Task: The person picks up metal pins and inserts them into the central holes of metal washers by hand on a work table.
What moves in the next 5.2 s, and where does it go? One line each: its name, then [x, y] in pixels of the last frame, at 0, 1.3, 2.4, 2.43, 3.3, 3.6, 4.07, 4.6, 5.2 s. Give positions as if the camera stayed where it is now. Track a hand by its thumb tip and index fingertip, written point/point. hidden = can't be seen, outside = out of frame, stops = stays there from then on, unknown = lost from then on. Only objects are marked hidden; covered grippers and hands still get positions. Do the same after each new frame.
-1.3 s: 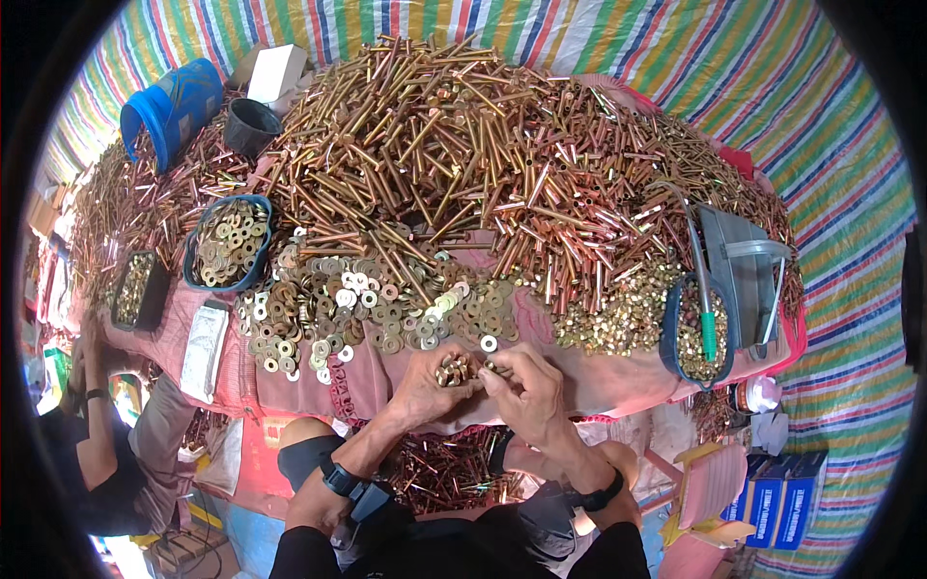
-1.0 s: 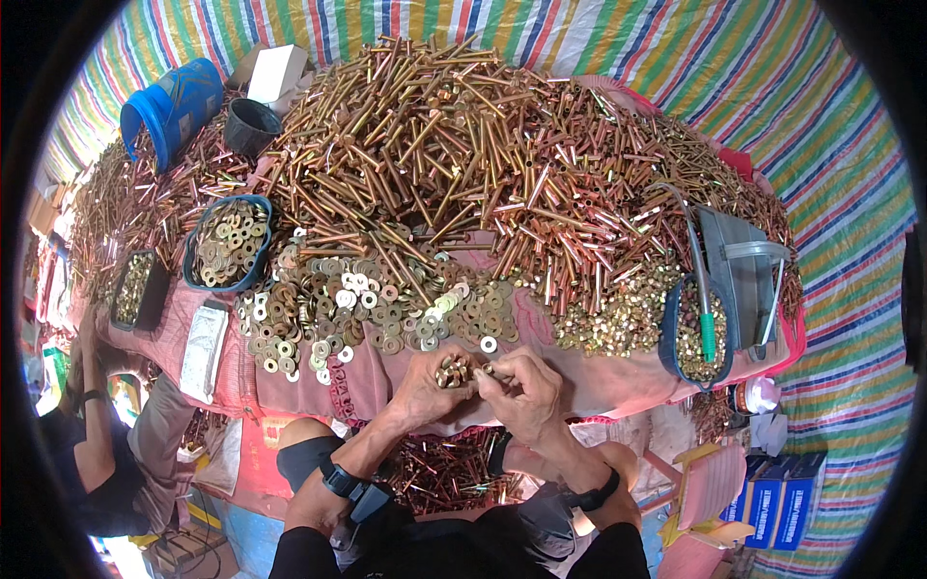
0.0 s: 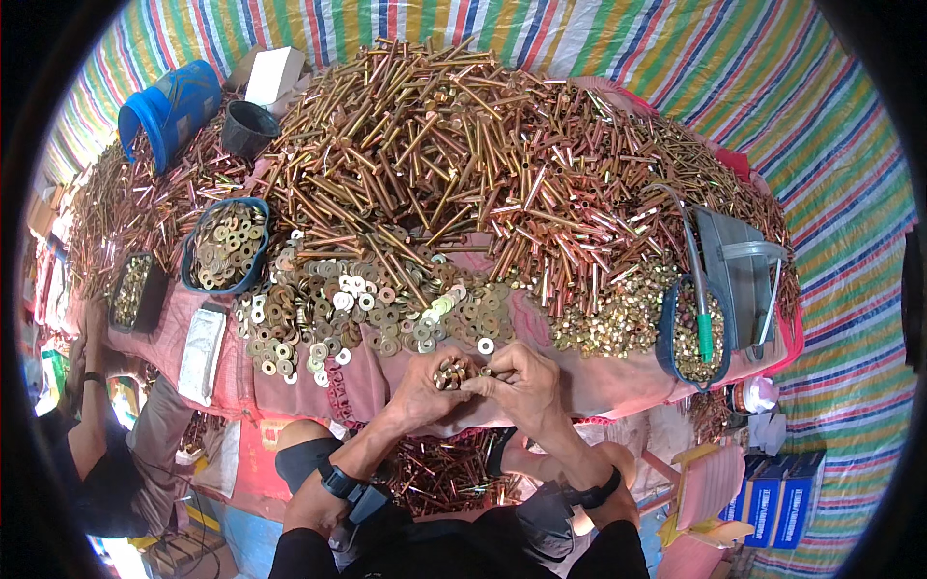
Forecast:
bundle of brass bolts: [450, 375] [434, 356] [450, 373] [449, 373] [434, 368] [440, 374] [441, 375] [447, 382] [443, 374]
flat metal washer: [485, 346] [485, 346] [485, 346] [485, 346] [485, 346] [485, 346] [503, 343] [480, 373] [476, 366]
left hand: [477, 389]/[470, 374] [466, 362]/[454, 354] [480, 377]/[473, 360] [479, 377]/[473, 362] [467, 372]/[455, 365] [469, 379]/[458, 371] [471, 376]/[463, 368] [470, 385]/[466, 379] [473, 379]/[467, 371]
right hand: [472, 382]/[487, 362] [569, 339]/[600, 309] [498, 292]/[548, 246] [498, 295]/[546, 248] [566, 306]/[570, 277] [507, 346]/[508, 329] [498, 346]/[497, 340] [504, 342]/[509, 335] [530, 330]/[534, 322]

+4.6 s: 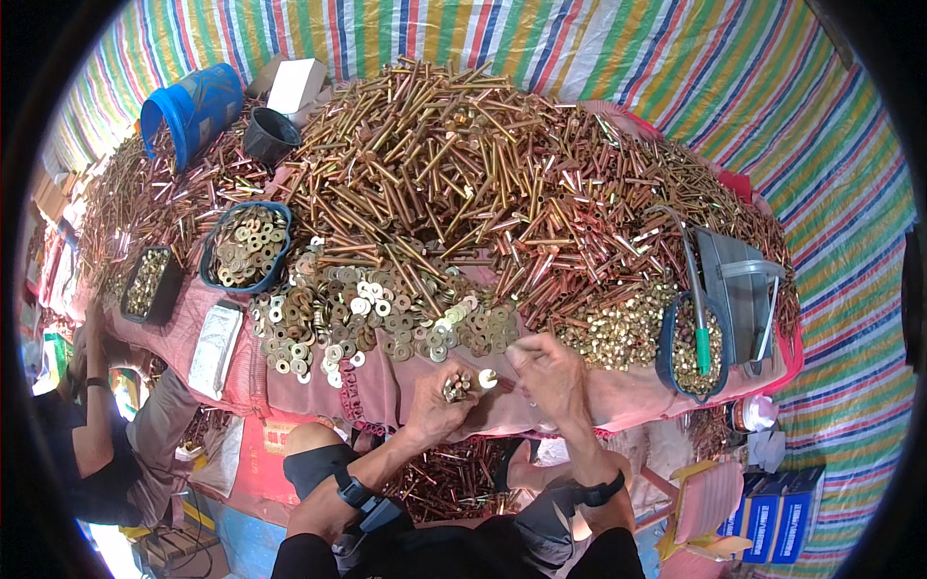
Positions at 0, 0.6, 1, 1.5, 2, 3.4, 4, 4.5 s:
copper-colored metal sleeve: hidden [537, 338] [506, 377] [505, 346] hidden hidden hidden hidden
right hand: [512, 351]/[516, 345] [537, 341]/[540, 334] [519, 379]/[517, 355] [505, 351]/[526, 306] [483, 376]/[479, 356] [545, 339]/[549, 334] [531, 348]/[535, 341] [498, 373]/[497, 357]

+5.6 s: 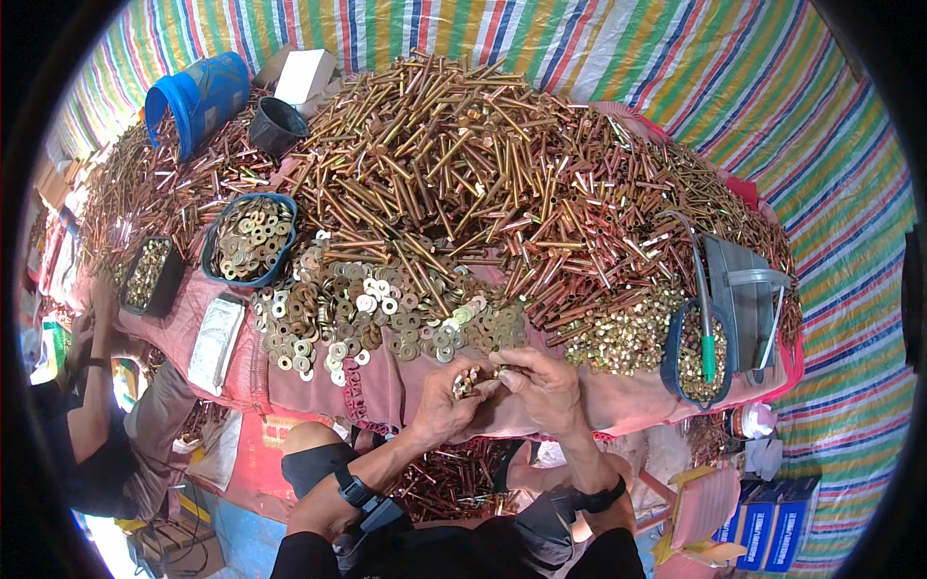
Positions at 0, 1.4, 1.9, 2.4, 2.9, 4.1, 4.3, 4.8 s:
flat metal washer: hidden hidden hidden [527, 351] [498, 382] [503, 385] hidden hidden
left hand: [492, 385]/[492, 373] [489, 398]/[493, 388] [481, 393]/[481, 376] [497, 390]/[486, 377] [499, 393]/[494, 383] [497, 393]/[492, 383] [497, 398]/[490, 387] [487, 402]/[483, 393]
right hand: [503, 378]/[497, 356] [490, 396]/[503, 382] [526, 355]/[531, 354] [526, 347]/[524, 353] [518, 366]/[517, 366] [524, 366]/[545, 329] [520, 371]/[540, 336] [513, 393]/[513, 378]

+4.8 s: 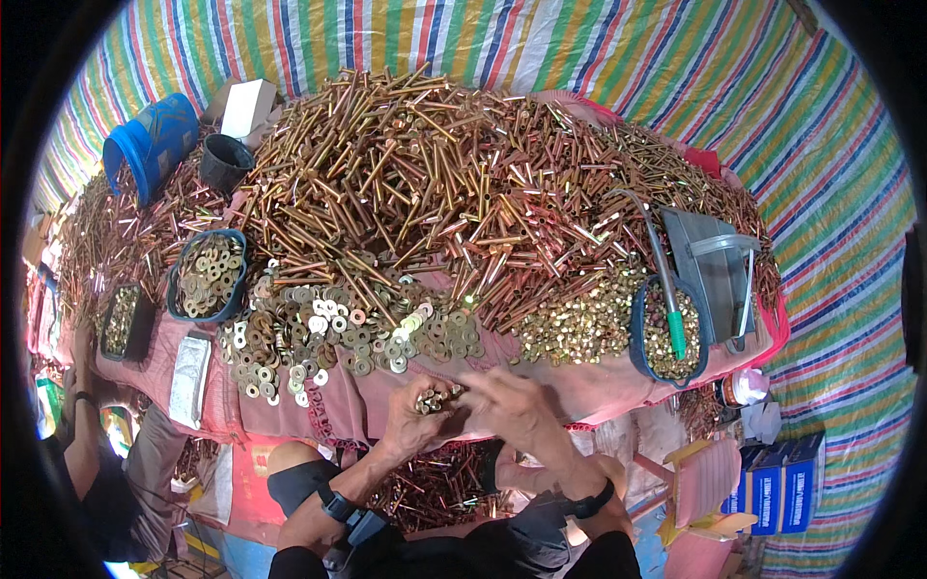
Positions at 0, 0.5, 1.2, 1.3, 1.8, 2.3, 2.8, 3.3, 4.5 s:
small brass nut: hidden hidden [472, 373] [465, 379] [465, 387] [464, 389] [469, 391] hidden hidden
left hand: [448, 407]/[442, 399] [457, 400]/[454, 383] [460, 397]/[457, 385] [460, 398]/[458, 387] [458, 404]/[460, 389] [462, 404]/[461, 391] [462, 405]/[462, 394] stops
right hand: [471, 396]/[468, 381] [520, 369]/[520, 360] [478, 379]/[471, 360] [471, 387]/[464, 367] [472, 394]/[461, 375] [473, 393]/[463, 377] [463, 399]/[466, 384] [461, 394]/[467, 380] [459, 403]/[466, 388]

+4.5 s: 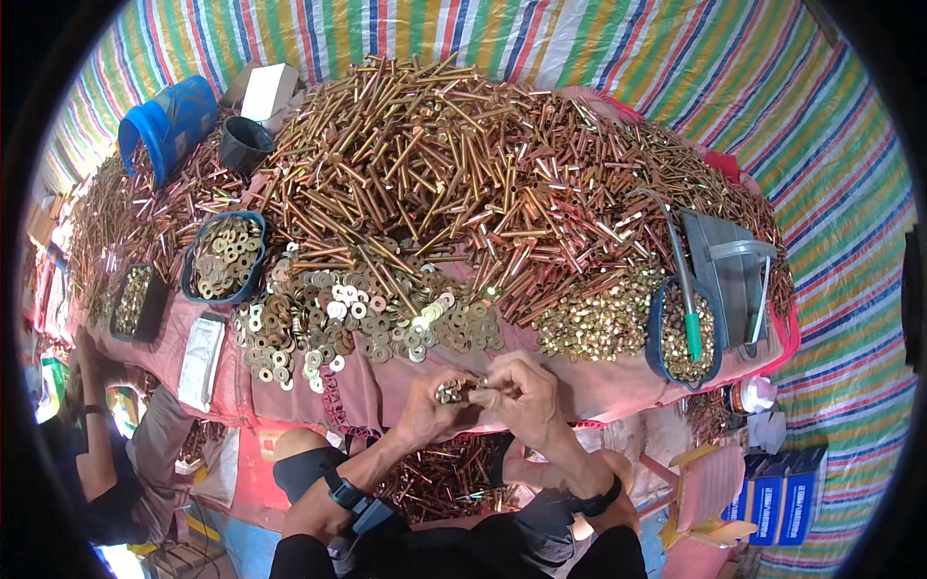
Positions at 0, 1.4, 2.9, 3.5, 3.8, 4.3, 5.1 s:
copper-colored metal sleeve: hidden hidden [511, 362] [532, 338] [503, 336] hidden hidden
left hand: [471, 395]/[473, 385] [469, 377]/[461, 362] [477, 375]/[470, 359] [476, 376]/[472, 363] [477, 379]/[474, 365] [469, 381]/[469, 357] [473, 378]/[469, 354]
right hand: [477, 390]/[485, 375] [483, 343]/[488, 327] [506, 358]/[512, 347] [520, 356]/[535, 319] [492, 354]/[522, 302] [507, 350]/[512, 341] [521, 333]/[513, 330]

